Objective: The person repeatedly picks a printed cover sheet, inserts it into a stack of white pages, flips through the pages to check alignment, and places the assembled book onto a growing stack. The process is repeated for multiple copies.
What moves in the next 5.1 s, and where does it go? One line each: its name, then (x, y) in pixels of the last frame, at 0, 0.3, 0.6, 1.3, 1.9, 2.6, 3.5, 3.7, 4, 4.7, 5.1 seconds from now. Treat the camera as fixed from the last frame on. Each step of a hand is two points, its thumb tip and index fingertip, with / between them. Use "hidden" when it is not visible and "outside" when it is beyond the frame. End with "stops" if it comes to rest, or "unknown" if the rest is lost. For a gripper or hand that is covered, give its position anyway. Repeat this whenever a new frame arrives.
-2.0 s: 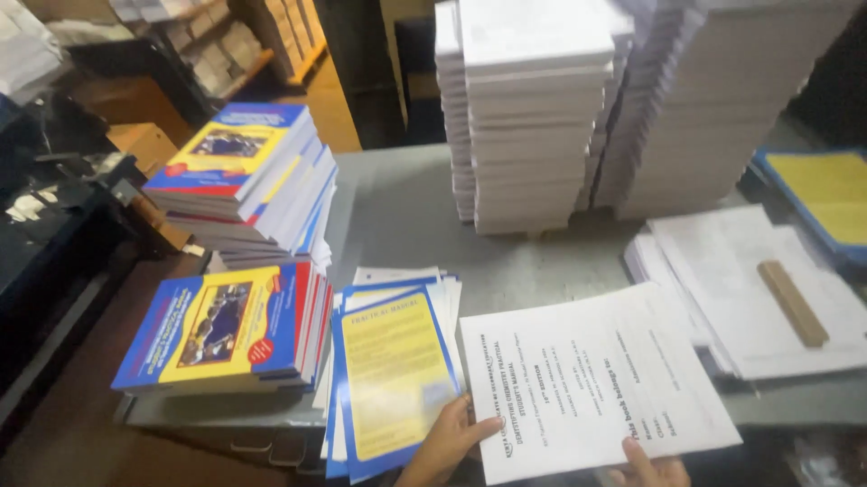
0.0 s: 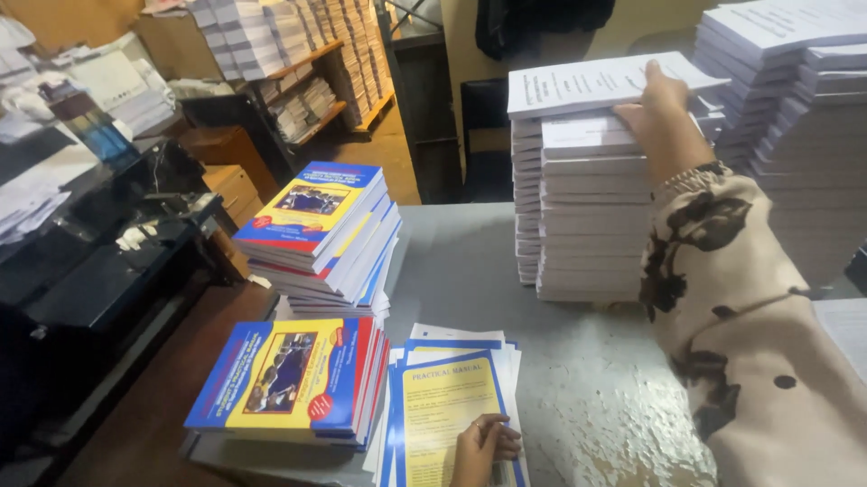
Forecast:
manual's white page block: (278, 373) (278, 373) (278, 373) (278, 373) (287, 372) (286, 371) (330, 422) (356, 464) (422, 465) (647, 432) (651, 428)
blue and yellow front cover sheet: (278, 373) (278, 373) (278, 373) (278, 373) (287, 368) (287, 366) (333, 413) (361, 452) (423, 451) (642, 427) (643, 429)
left hand: (498, 420)/(510, 421) (499, 421)/(510, 417) (500, 425)/(509, 419) (328, 442)/(321, 427) (342, 431)/(340, 407) (351, 415)/(349, 397) outside/(380, 470) outside outside outside outside
right hand: (625, 91)/(656, 72) (626, 226)/(706, 209) (604, 478)/(632, 433) (613, 475)/(624, 446) (607, 484)/(608, 460) (623, 483)/(615, 461) (507, 454)/(479, 446) (452, 447)/(431, 440) (507, 481)/(508, 447) outside outside

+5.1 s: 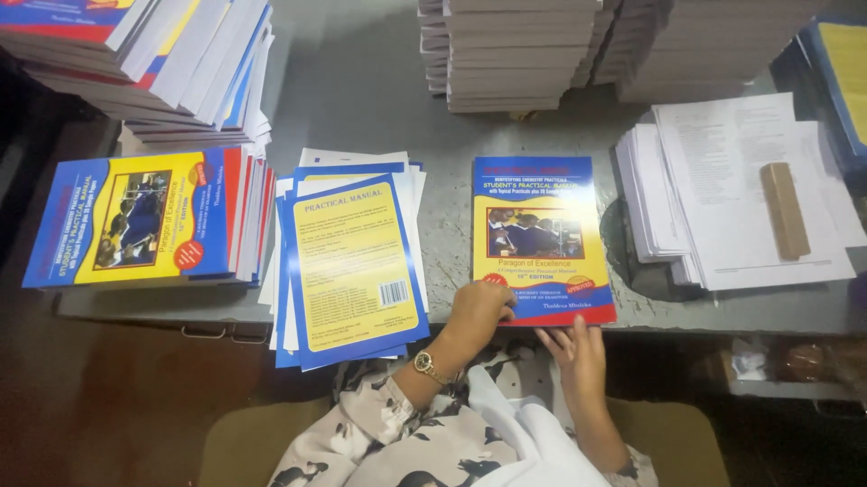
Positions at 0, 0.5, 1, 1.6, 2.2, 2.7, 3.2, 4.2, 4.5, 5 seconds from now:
manual's white page block: (540, 241) (542, 239) (548, 263) (548, 263) (562, 242) (561, 230) (551, 226) (541, 248) (522, 239) (571, 303)
blue and yellow front cover sheet: (540, 241) (541, 240) (529, 225) (498, 219) (454, 217) (408, 249) (394, 253) (351, 269) stops
left hand: (517, 322)/(510, 311) (528, 332)/(514, 309) (510, 307)/(503, 296) (483, 300)/(468, 298) (410, 265)/(329, 242) (360, 301)/(353, 306) (352, 318)/(347, 326) (307, 326)/(288, 315) (373, 313)/(422, 320) (476, 256)/(461, 241)
right hand: (577, 317)/(573, 306) (595, 322)/(572, 304) (594, 323)/(575, 311) (571, 221)/(586, 193) (480, 188)/(476, 170) (488, 187)/(482, 168) (487, 185)/(481, 166) (527, 330)/(498, 294) (565, 264)/(557, 238) (680, 322)/(703, 296)

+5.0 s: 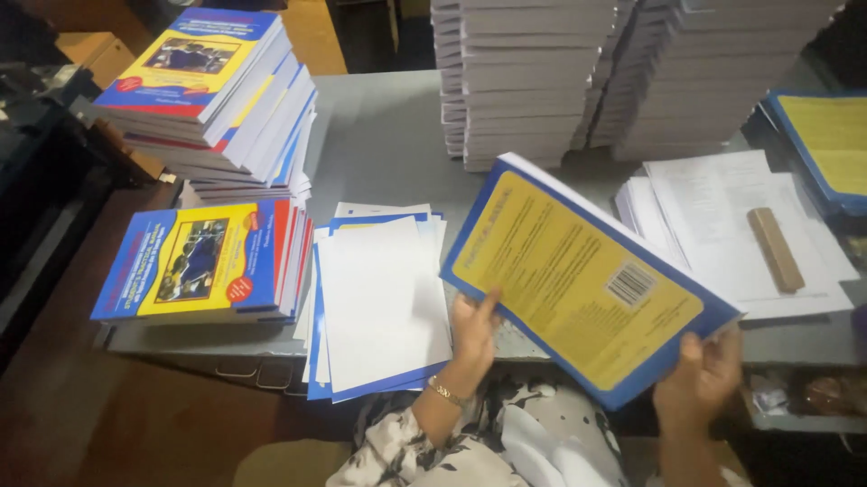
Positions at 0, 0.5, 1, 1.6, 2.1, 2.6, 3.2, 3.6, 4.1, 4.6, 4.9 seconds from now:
manual's white page block: (585, 280) (535, 275) (530, 275) (537, 270) (531, 271) (527, 267) (530, 267) (530, 269) (496, 264) (533, 273) (532, 269)
yellow back cover sheet with blue border: (583, 283) (532, 276) (525, 278) (531, 272) (606, 238) (666, 246) (701, 270) (756, 276) (574, 256) (387, 297) (391, 294)
left hand: (498, 284)/(483, 273) (489, 241)/(476, 226) (486, 245)/(474, 207) (487, 216)/(490, 228) (564, 310)/(555, 278) (565, 291)/(554, 275) (565, 267)/(555, 242) (566, 266)/(556, 241) (480, 307)/(499, 274) (354, 317)/(319, 299) (356, 315)/(327, 299)
right hand: (687, 332)/(704, 308) (573, 343)/(602, 328) (563, 347)/(569, 316) (549, 357)/(569, 318) (604, 323)/(606, 341) (635, 322)/(654, 322) (723, 341)/(728, 356) (771, 372)/(771, 390) (545, 363)/(538, 349) (512, 363)/(501, 327) (515, 349)/(502, 326)

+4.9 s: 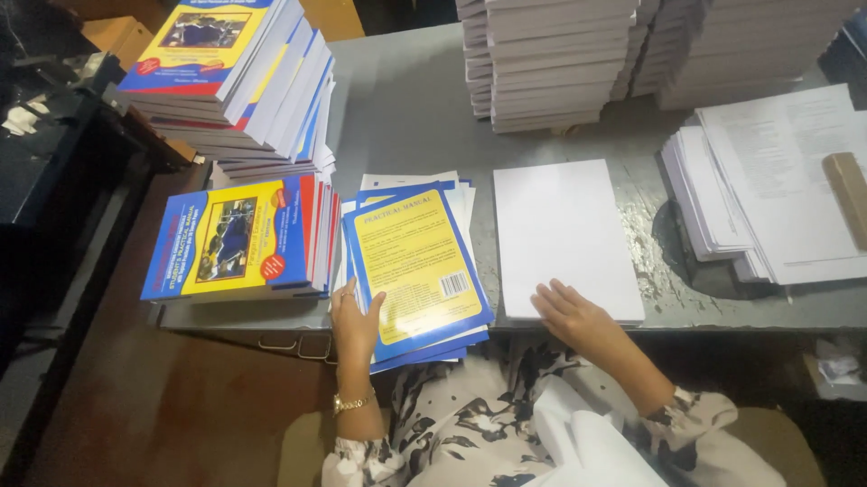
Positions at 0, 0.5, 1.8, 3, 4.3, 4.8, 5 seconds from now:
manual's white page block: (564, 239) (614, 268) (618, 252) (594, 266) outside stops
left hand: (382, 293)/(352, 277) (418, 245)/(444, 230) (528, 247)/(519, 229) (507, 263)/(513, 236) (422, 245)/(432, 241) stops
right hand: (547, 323)/(533, 300) (713, 248)/(709, 269) (702, 257)/(719, 236) (689, 289)/(670, 256) outside outside outside

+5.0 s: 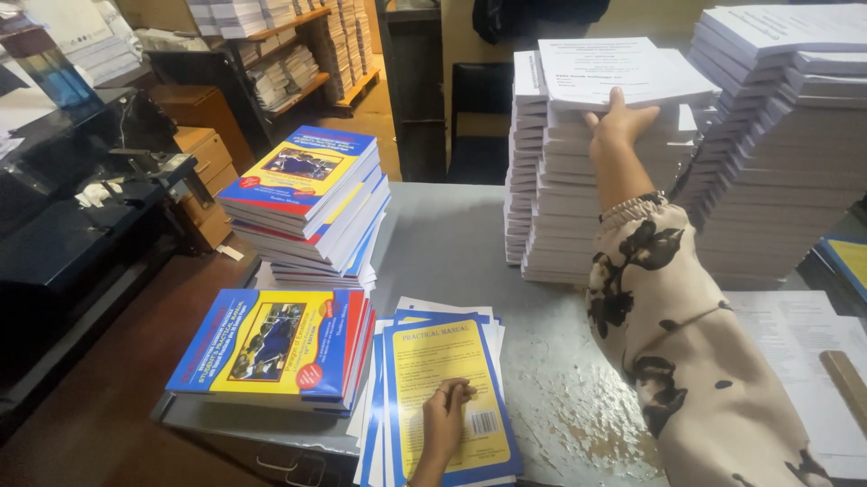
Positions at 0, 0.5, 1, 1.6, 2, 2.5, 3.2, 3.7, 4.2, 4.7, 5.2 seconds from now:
blue and yellow manual: (266, 341) (266, 341) (266, 341) (276, 355) (276, 356) (274, 354) (286, 373) (302, 389) (276, 337) (272, 349) (630, 485)
blue and yellow manual: hidden hidden hidden hidden hidden hidden (348, 420) (368, 445) (304, 388) (328, 370) (328, 370)
left hand: (460, 384)/(469, 384) (463, 385)/(471, 385) (464, 405)/(470, 400) (334, 424)/(330, 399) (343, 424)/(333, 400) (339, 417)/(330, 398) (331, 432)/(325, 416) (340, 451)/(332, 440) (194, 381)/(179, 372) (132, 408)/(140, 385) outside
right hand: (615, 94)/(659, 110) (645, 153)/(614, 113) (574, 208)/(567, 193) (526, 442)/(518, 423) (529, 435)/(518, 421) (530, 433)/(519, 420) (502, 436)/(486, 433) (371, 416)/(375, 406) (353, 386)/(356, 358) (385, 434)/(355, 466) (684, 486)/(637, 464)

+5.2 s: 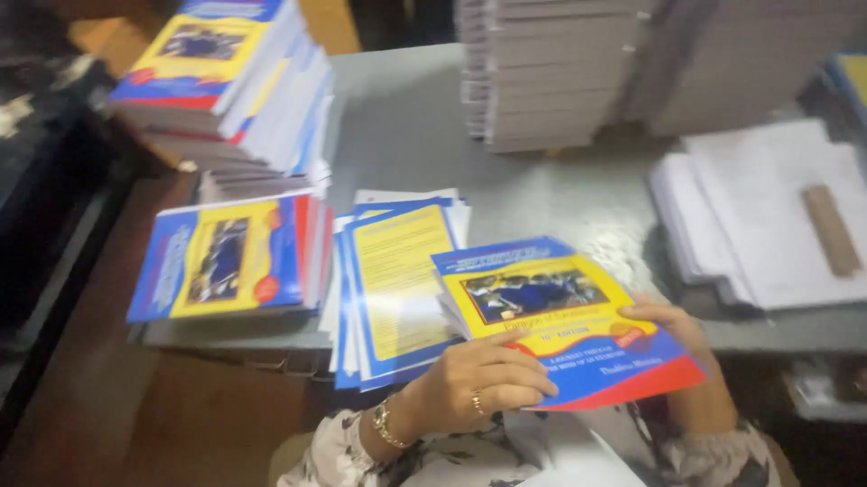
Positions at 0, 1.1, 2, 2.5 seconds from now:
blue and yellow manual: (562, 318) (557, 281) (579, 268) (577, 263)
left hand: (519, 401)/(534, 400) (561, 370)/(560, 331) (567, 353)/(566, 332) (558, 332)/(559, 319)
right hand: (617, 312)/(580, 300) (601, 311)/(603, 269) (652, 273)/(638, 267) (633, 300)/(644, 262)

